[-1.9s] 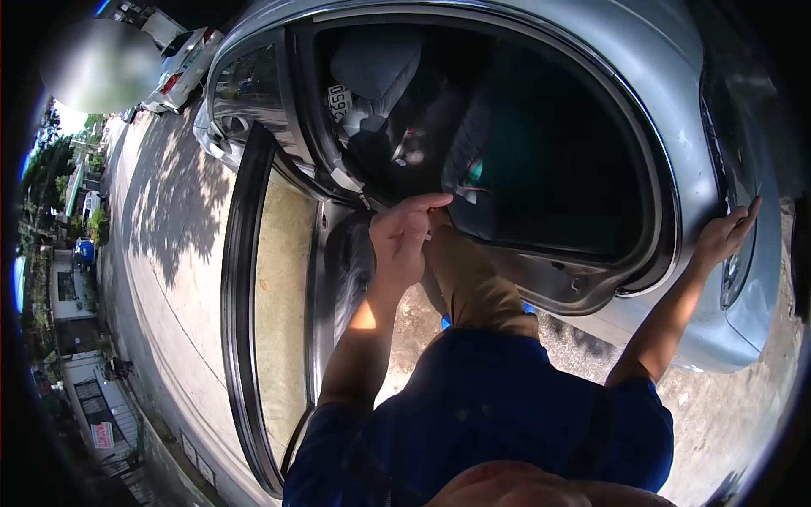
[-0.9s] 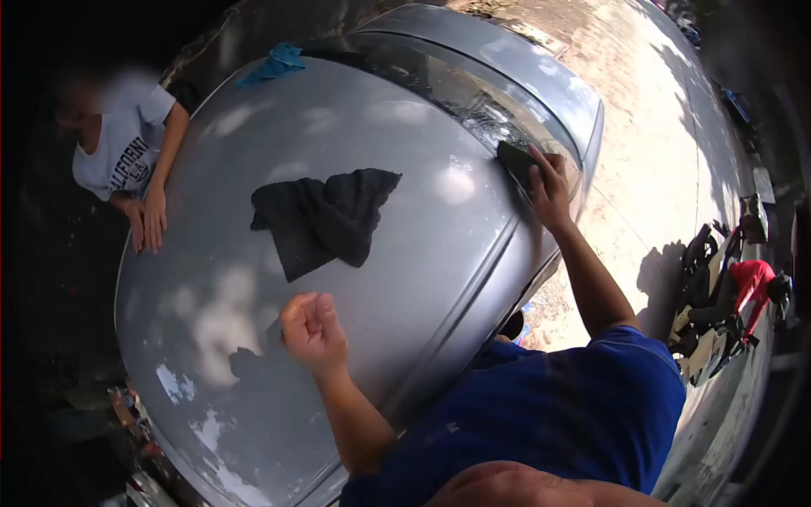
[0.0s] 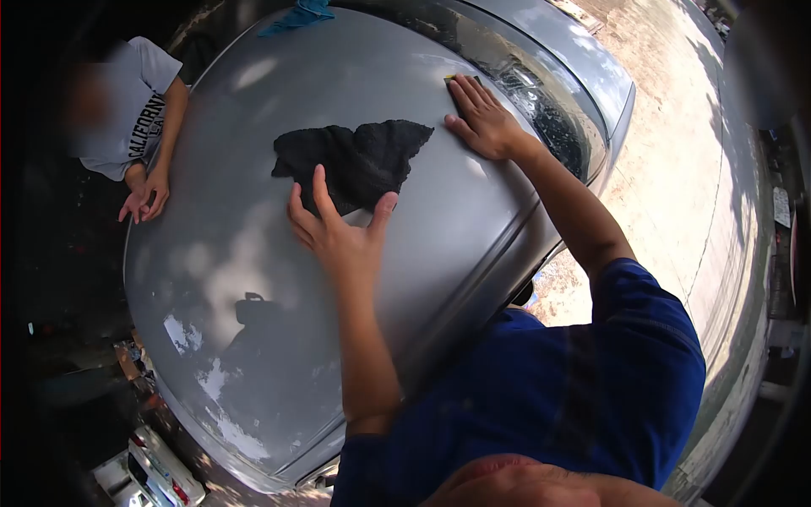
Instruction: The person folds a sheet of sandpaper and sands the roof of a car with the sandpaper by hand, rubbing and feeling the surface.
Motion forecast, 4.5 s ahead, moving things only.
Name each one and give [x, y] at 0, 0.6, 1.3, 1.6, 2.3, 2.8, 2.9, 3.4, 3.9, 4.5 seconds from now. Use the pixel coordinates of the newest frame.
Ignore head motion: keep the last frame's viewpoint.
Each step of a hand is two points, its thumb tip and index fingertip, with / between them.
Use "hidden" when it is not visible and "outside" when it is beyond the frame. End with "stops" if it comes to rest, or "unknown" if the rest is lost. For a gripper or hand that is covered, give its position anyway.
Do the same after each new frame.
dark sandpaper sheet with yellow backing: [461, 86] [381, 53] [309, 57] [348, 30] [360, 33] [412, 38] [315, 112] [288, 212] [297, 216] [377, 93]
dark gray cloth: [351, 162] [313, 95] [239, 246] [243, 264] [240, 262] [240, 261] [239, 260] [228, 276] stops
left hand: [383, 193]/[331, 176] [332, 91]/[301, 83] [260, 245]/[215, 249] [267, 270]/[207, 274] [255, 271]/[203, 279] [255, 270]/[206, 280] [254, 270]/[204, 280] [249, 285]/[202, 295] [244, 285]/[202, 292] [415, 436]/[390, 445]
right hand: [452, 127]/[455, 89] [363, 93]/[365, 57] [281, 101]/[297, 63] [315, 49]/[341, 20] [329, 53]/[354, 23] [381, 48]/[410, 28] [315, 145]/[327, 93] [305, 245]/[280, 204] [321, 250]/[292, 207] [359, 139]/[370, 86]

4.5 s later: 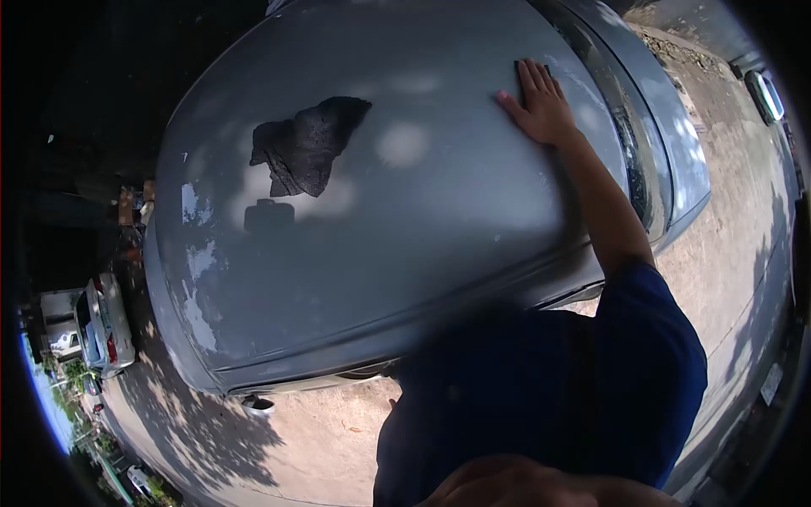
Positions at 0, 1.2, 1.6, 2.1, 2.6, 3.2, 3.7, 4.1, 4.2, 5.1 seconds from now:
dark sandpaper sheet with yellow backing: [530, 71] [556, 111] [593, 140] [572, 222] [620, 197] [620, 190] [546, 35] [363, 66] [478, 32] [474, 54]
left hand: [386, 396]/[356, 395] [358, 365]/[344, 363] [343, 371]/[330, 368] [545, 189]/[556, 151] [457, 182]/[449, 125] [383, 223]/[359, 168] [376, 217]/[356, 168] [308, 224]/[274, 213] [302, 237]/[264, 229] [245, 303]/[221, 310]
right hand: [497, 97]/[524, 62] [518, 129]/[552, 96] [551, 152]/[583, 123] [525, 264]/[560, 215] [582, 216]/[617, 190] [604, 232]/[619, 189] [526, 40]/[544, 25] [343, 102]/[358, 64] [449, 47]/[473, 23] [490, 44]/[519, 30]

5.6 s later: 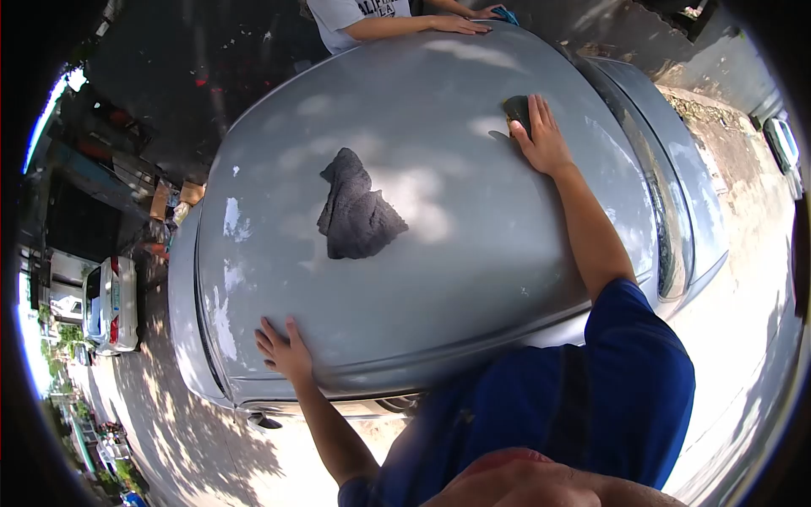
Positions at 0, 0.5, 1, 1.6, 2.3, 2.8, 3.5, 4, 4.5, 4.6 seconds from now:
dark sandpaper sheet with yellow backing: [518, 113] [519, 120] [468, 173] [454, 196] [454, 199] [451, 200] [451, 196] [449, 193] [450, 186] [451, 183]
left hand: [289, 319]/[261, 320] [287, 319]/[260, 321] [422, 232]/[386, 213] [436, 186]/[426, 181] [443, 200]/[434, 194] [439, 203]/[431, 192] [434, 193]/[426, 186] [433, 192]/[435, 194] [426, 188]/[431, 200] [425, 187]/[430, 199]
right hand: [514, 121]/[535, 97] [533, 122]/[541, 114] [480, 158]/[472, 151] [476, 183]/[467, 178] [472, 197]/[475, 191] [469, 197]/[467, 190] [463, 180]/[469, 187] [465, 170]/[475, 184] [464, 163]/[478, 180] [465, 161]/[478, 177]

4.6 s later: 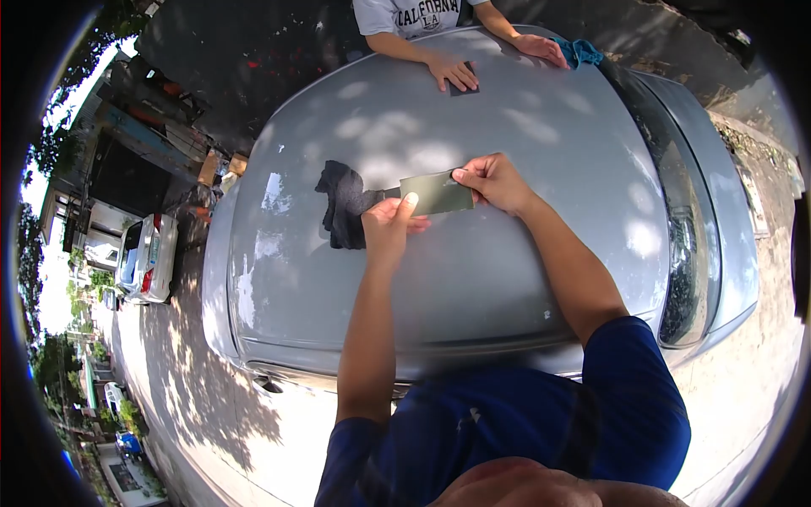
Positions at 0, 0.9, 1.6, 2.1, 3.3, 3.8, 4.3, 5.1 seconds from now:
dark sandpaper sheet with yellow backing: [437, 193] [440, 195] [412, 209] [400, 248] [351, 189] [572, 104] [339, 183] [477, 150]
dark gray cloth: [345, 204] [345, 204] [345, 204] [345, 204] [311, 228] [282, 253] stops
left hand: [411, 195]/[418, 206] [411, 177]/[418, 180] [410, 193]/[397, 186] [394, 214]/[386, 211] [307, 213]/[290, 219] [281, 269]/[260, 274] stops
right hand: [452, 173]/[465, 189] [453, 179]/[455, 174] [432, 226]/[423, 219] [415, 274]/[412, 251] [346, 208]/[349, 178] [559, 105]/[577, 95] [332, 199]/[337, 173] [462, 166]/[480, 139]

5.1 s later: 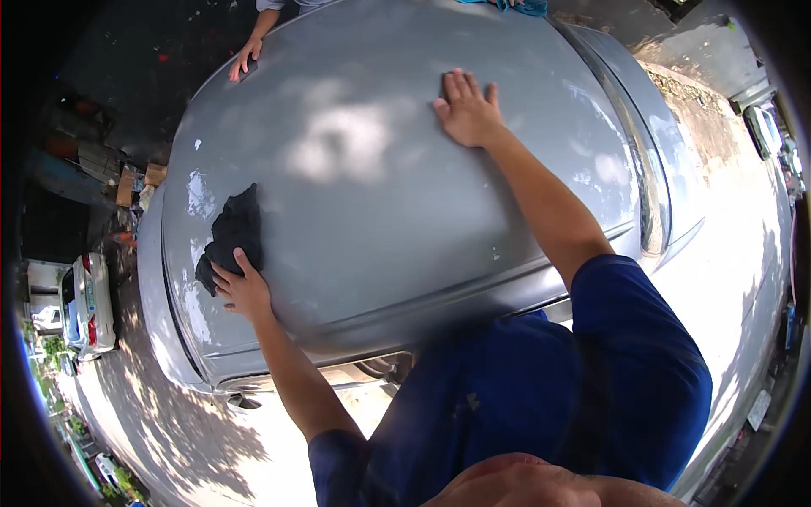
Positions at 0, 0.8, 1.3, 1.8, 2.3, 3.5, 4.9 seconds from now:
dark sandpaper sheet with yellow backing: [451, 84] [623, 179] [575, 148] [341, 292] [569, 195] [335, 296] [612, 168]
left hand: [238, 249]/[211, 265] [426, 204]/[379, 176] [373, 232]/[332, 203] [287, 285]/[259, 271] [290, 284]/[260, 279] [262, 300]/[253, 296] [301, 292]/[266, 293]
right hand: [439, 99]/[451, 74] [614, 189]/[626, 170] [555, 166]/[580, 135] [352, 331]/[325, 291] [558, 229]/[569, 179] [360, 337]/[324, 301] [608, 168]/[609, 161]

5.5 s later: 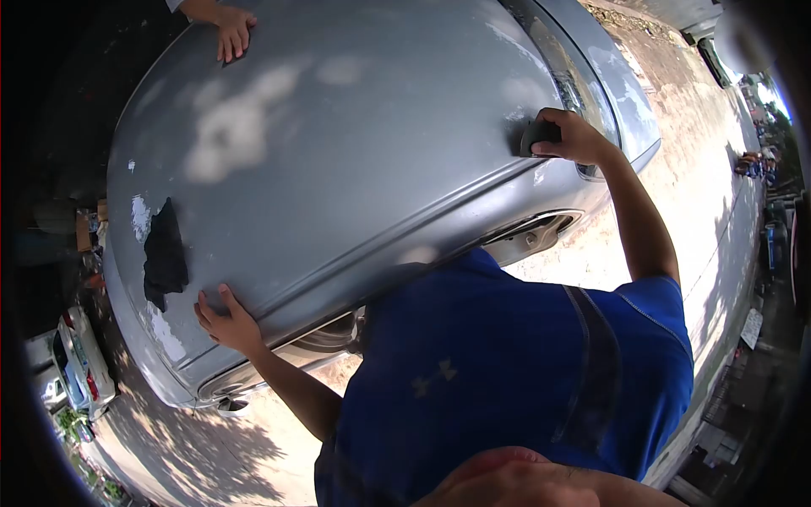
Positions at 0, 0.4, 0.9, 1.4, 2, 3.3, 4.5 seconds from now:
dark sandpaper sheet with yellow backing: [539, 137] [497, 161] [267, 295] [565, 136] [321, 261] [364, 235] [379, 158]
left hand: [222, 286]/[199, 292] [224, 286]/[201, 291] [213, 302]/[199, 308] [213, 302]/[200, 317] [213, 319]/[206, 321] [221, 339]/[216, 337] [371, 156]/[371, 153]
right hand: [537, 148]/[540, 129] [504, 179]/[500, 149] [285, 300]/[265, 277] [566, 149]/[566, 123] [332, 269]/[311, 251] [373, 239]/[344, 221] [420, 210]/[404, 158]

